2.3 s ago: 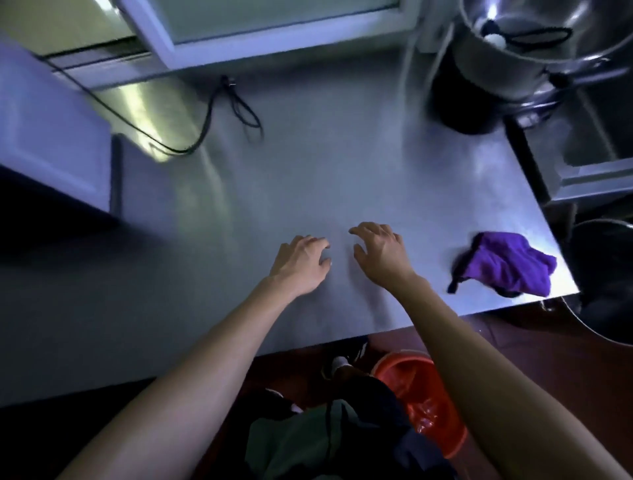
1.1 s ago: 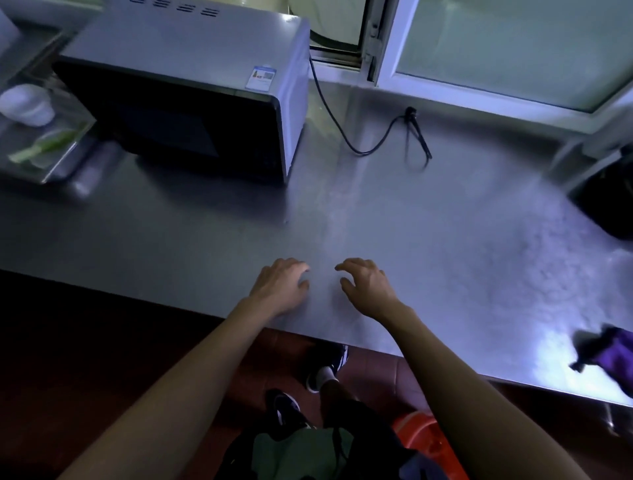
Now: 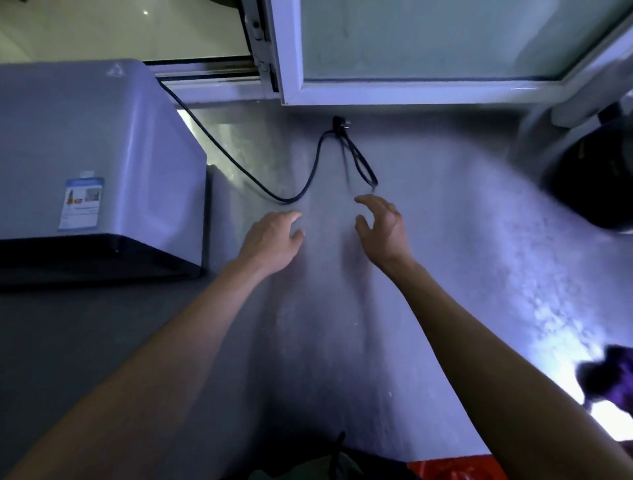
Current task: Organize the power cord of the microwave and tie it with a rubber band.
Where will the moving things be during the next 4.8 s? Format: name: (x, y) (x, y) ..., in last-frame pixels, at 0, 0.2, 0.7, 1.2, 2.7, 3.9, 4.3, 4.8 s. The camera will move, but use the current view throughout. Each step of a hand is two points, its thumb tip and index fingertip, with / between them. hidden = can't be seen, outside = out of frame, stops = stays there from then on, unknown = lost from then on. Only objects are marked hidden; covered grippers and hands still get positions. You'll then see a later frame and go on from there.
black microwave power cord: (312, 176) (312, 176) (316, 164) (322, 164) (290, 274) (293, 251) (289, 261) (299, 263)
left hand: (301, 229)/(297, 211) (304, 196)/(304, 183) (310, 182)/(309, 173) (314, 201)/(314, 176) (290, 260)/(304, 244) (246, 255)/(264, 253) (241, 270)/(260, 274) (228, 276)/(244, 285)
right hand: (363, 219)/(359, 202) (361, 188)/(361, 171) (363, 167)/(354, 168) (377, 205)/(365, 199) (298, 244)/(306, 194) (335, 316)/(343, 296) (337, 291)/(346, 268) (333, 286)/(331, 270)

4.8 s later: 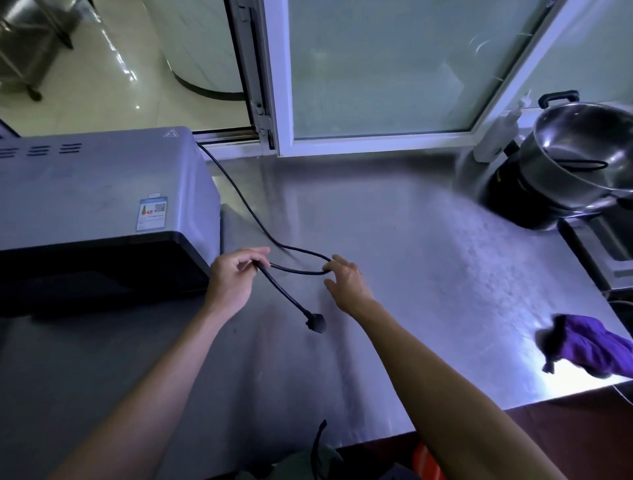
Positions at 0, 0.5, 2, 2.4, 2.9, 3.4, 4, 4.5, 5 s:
black microwave power cord: (302, 265) (308, 235) (306, 156) (306, 174) (315, 180) (316, 164) (305, 170) (296, 186) (302, 196)
left hand: (252, 267)/(267, 267) (240, 285)/(252, 294) (323, 185)/(307, 136) (314, 187)/(310, 190) (314, 195)/(306, 198) (302, 180)/(284, 195) (290, 191)/(281, 206) (286, 199)/(267, 213) (295, 210)/(274, 224)
right hand: (331, 279)/(327, 269) (330, 229)/(317, 220) (313, 168)/(294, 131) (338, 167)/(324, 139) (347, 157)/(341, 144) (390, 120)/(383, 108) (372, 132)/(376, 104) (347, 156)/(346, 121) (312, 154)/(324, 102)

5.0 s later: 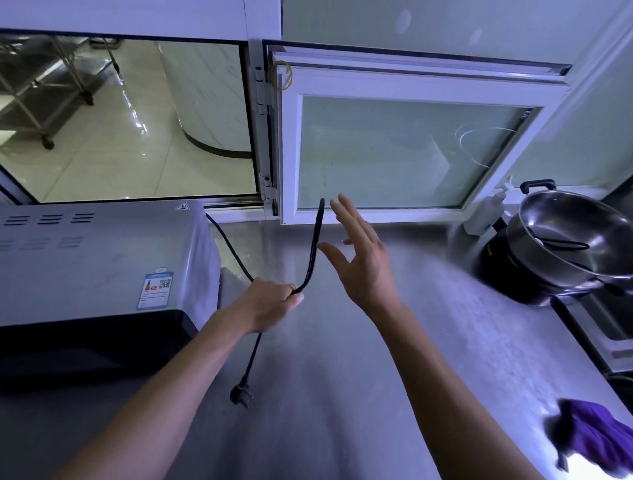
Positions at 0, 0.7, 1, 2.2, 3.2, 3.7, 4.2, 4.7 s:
black microwave power cord: (308, 275) (293, 273) (299, 274) (301, 281) (304, 270) (291, 236) (273, 222) (272, 214)
left hand: (300, 289)/(279, 303) (297, 294)/(275, 307) (297, 298)/(275, 313) (288, 298)/(293, 286) (299, 274)/(296, 275) (270, 250)/(275, 226) (269, 224)/(274, 208) (274, 227)/(281, 226)
right hand: (322, 244)/(336, 200) (280, 251)/(298, 200) (291, 242)/(313, 208) (316, 283)/(307, 253) (318, 272)/(321, 272) (316, 246)/(316, 253) (295, 206)/(287, 210) (295, 196)/(284, 201)

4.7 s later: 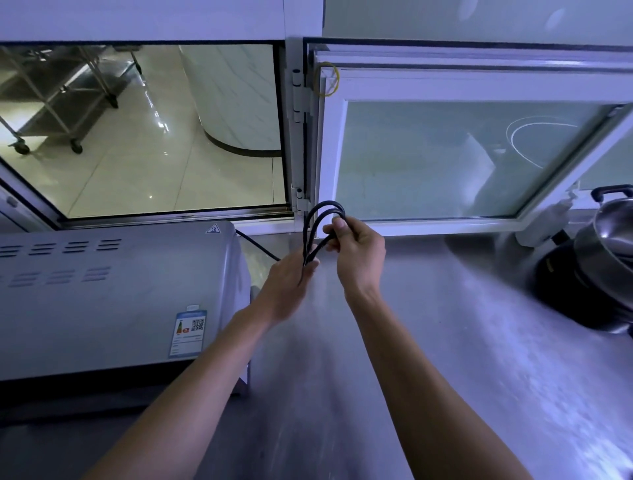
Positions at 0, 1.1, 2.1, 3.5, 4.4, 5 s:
black microwave power cord: (315, 241) (298, 207) (282, 132) (294, 250) (299, 257) (297, 258)
yellow rubber band: (329, 79) (329, 79) (329, 71) (363, 266) (337, 291) (338, 290)
left hand: (317, 256)/(324, 254) (291, 225)/(293, 244) (280, 147)/(285, 163) (289, 260)/(289, 279) (294, 267)/(296, 284) (292, 269)/(293, 286)
right hand: (342, 221)/(330, 227) (320, 189)/(316, 192) (333, 71)/(326, 79) (365, 260)/(362, 256) (347, 275)/(341, 280) (343, 293)/(347, 277)

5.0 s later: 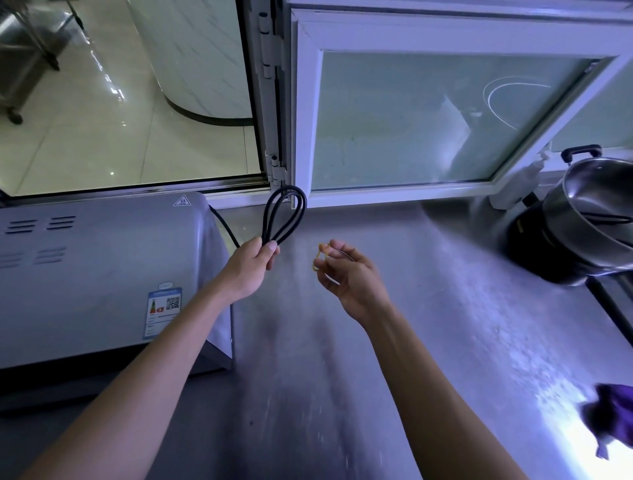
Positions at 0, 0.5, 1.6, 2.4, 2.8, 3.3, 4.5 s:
black microwave power cord: (276, 229) (278, 229) (279, 231) (287, 236) (283, 229) (287, 220) (286, 213)
yellow rubber band: (320, 259) (323, 248) (323, 252) (323, 220) (292, 207) (291, 203) (287, 216)
left hand: (272, 240)/(273, 258) (273, 240)/(274, 259) (273, 240)/(275, 258) (278, 249)/(276, 263) (273, 244)/(273, 257) (279, 235)/(278, 249) (277, 228)/(274, 244)
right hand: (325, 261)/(328, 246) (329, 253)/(336, 244) (325, 247)/(336, 249) (310, 222)/(323, 202) (281, 208)/(294, 188) (281, 205)/(291, 193) (273, 214)/(279, 209)

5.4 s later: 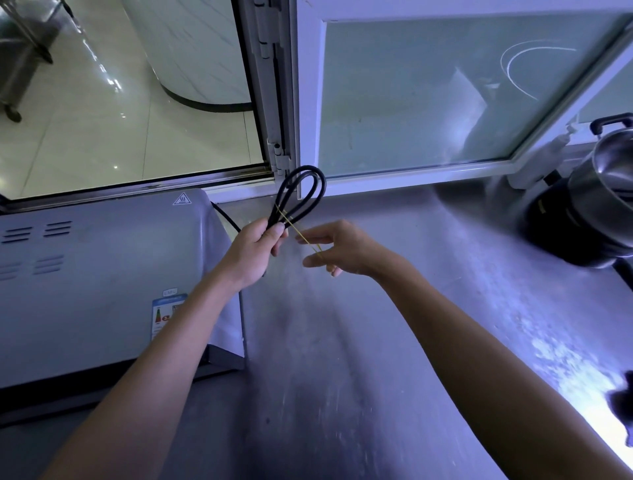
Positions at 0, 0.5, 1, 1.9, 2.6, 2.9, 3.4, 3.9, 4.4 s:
black microwave power cord: (287, 209) (280, 204) (283, 210) (307, 229) (319, 254) (318, 261) (318, 264) stops
yellow rubber band: (298, 231) (295, 225) (302, 220) (316, 236) (326, 258) (325, 263) (321, 260) (312, 264) (304, 266)
left hand: (279, 224)/(283, 241) (278, 219)/(280, 235) (275, 222)/(280, 239) (291, 235)/(301, 240) (303, 255)/(308, 252) (304, 262)/(309, 257) (322, 260)/(310, 275) (314, 265)/(304, 276) (299, 265)/(305, 270)
right hand: (307, 262)/(299, 238) (306, 251)/(321, 274) (343, 215)/(320, 209) (361, 201)/(328, 216) (341, 256)/(339, 250) (335, 257)/(337, 258) (344, 253)/(339, 248) stops

